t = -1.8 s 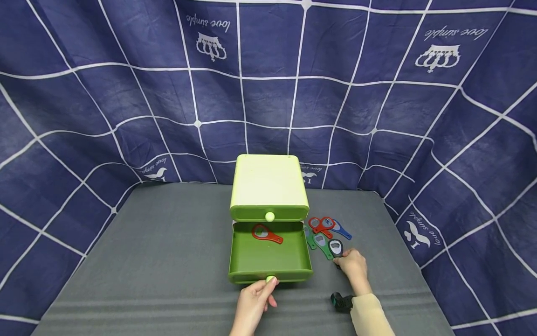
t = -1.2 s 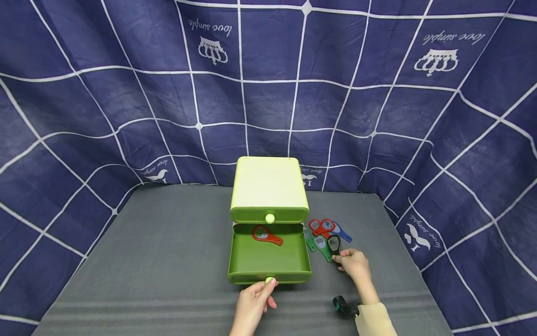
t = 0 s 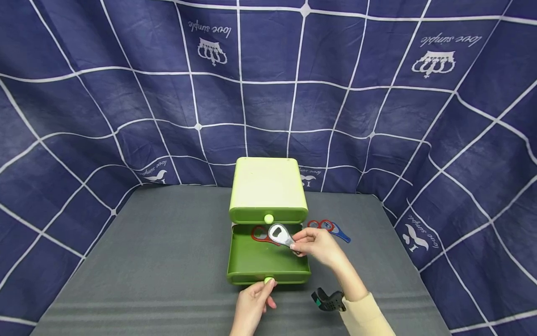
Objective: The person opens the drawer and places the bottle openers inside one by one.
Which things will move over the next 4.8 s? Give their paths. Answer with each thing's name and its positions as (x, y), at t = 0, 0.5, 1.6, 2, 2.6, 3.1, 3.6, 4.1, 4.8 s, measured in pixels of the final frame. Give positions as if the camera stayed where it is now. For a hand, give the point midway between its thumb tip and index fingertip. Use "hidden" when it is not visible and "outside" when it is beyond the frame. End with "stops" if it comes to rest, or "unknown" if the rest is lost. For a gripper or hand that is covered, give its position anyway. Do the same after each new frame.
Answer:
black bottle opener: (284, 237) (267, 248) (261, 253) stops
green bottle opener: (321, 247) (321, 247) (321, 247) (321, 247) (320, 243) (318, 244) (328, 231) (312, 224) (271, 244)
right hand: (289, 247) (270, 253) (323, 234) (327, 251) (326, 254) (323, 259) (328, 246) (313, 240) (276, 253)

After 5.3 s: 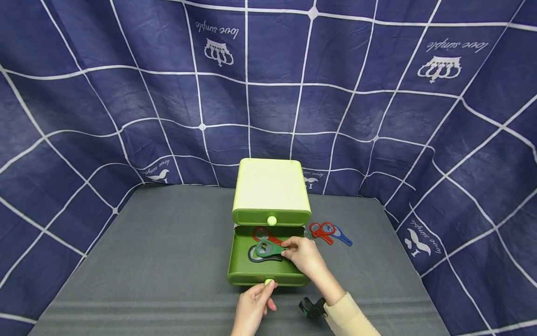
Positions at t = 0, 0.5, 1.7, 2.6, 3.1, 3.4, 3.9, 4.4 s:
green plastic drawer with round knob: (269, 258) (270, 257) (270, 253) (271, 243) (270, 236) (270, 234) stops
left hand: (273, 288) (273, 288) (273, 278) (273, 256) (273, 244) (272, 240) (272, 237) (266, 244)
right hand: (278, 254) (276, 252) (322, 268) (320, 276) (320, 280) stops

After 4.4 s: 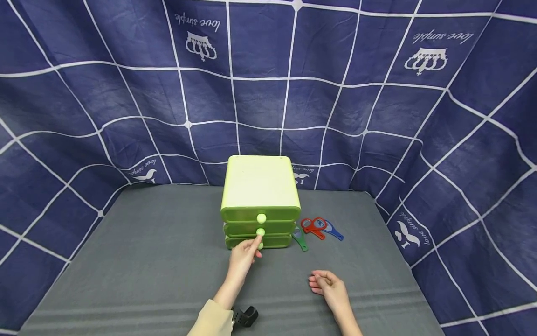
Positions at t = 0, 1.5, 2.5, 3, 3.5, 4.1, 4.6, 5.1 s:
green plastic drawer with round knob: (259, 243) (259, 247) (259, 257) (259, 262) stops
green bottle opener: (300, 239) (300, 239) (302, 238) (306, 244) (265, 251) (248, 258) stops
left hand: (256, 242) (261, 258) (262, 280) (263, 290) stops
right hand: (311, 278) (309, 246) (303, 254) (315, 258) (275, 256) (254, 259) (259, 257) (294, 237)

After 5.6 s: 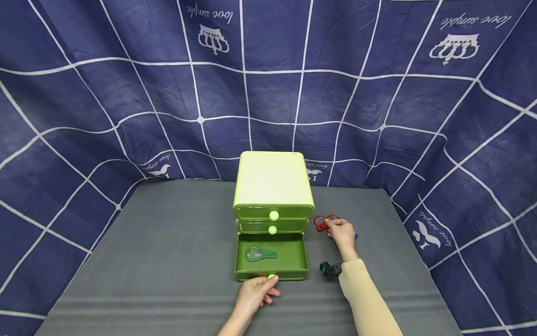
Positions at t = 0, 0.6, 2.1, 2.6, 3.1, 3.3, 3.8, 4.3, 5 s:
red bottle opener: (326, 223) (328, 219) (309, 245) (275, 257) (270, 265) stops
blue bottle opener: (355, 235) (355, 235) (355, 235) (355, 235) (355, 235) (355, 235) (355, 235) (343, 226) (344, 228)
right hand: (326, 224) (329, 227) (317, 254) (282, 259) (277, 263) (287, 254) (346, 225) (350, 234) (348, 242)

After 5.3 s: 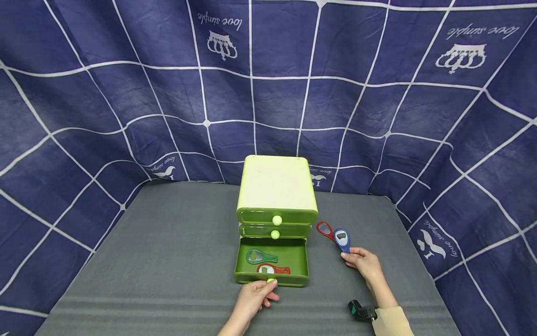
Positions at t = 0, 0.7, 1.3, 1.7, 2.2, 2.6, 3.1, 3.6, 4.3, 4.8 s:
blue bottle opener: (343, 241) (289, 256) (274, 257) (270, 256) stops
red bottle opener: (326, 231) (326, 231) (326, 231) (326, 231) (326, 231) (326, 231) (326, 231) (328, 231) (326, 241) (289, 254)
right hand: (344, 256) (298, 267) (280, 264) (283, 258) (325, 237) (341, 236) (335, 239) (335, 242) (328, 257) (293, 264)

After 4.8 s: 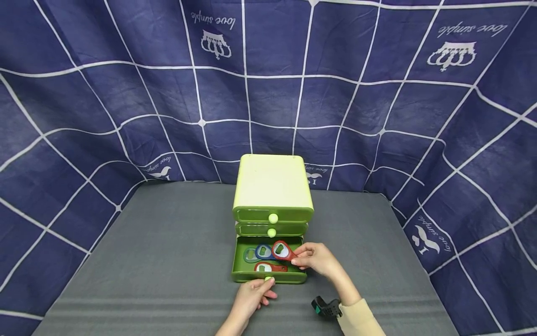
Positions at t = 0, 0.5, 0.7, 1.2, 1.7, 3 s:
green plastic drawer with round knob: (269, 261) (269, 261) (269, 262) (269, 260) (270, 256) (270, 242)
red bottle opener: (285, 252) (265, 259) (263, 263) (265, 259) (265, 259) hidden
left hand: (272, 287) (272, 287) (272, 287) (272, 286) (272, 274) (271, 249)
right hand: (290, 262) (270, 265) (271, 264) (299, 253) (321, 261) (317, 274)

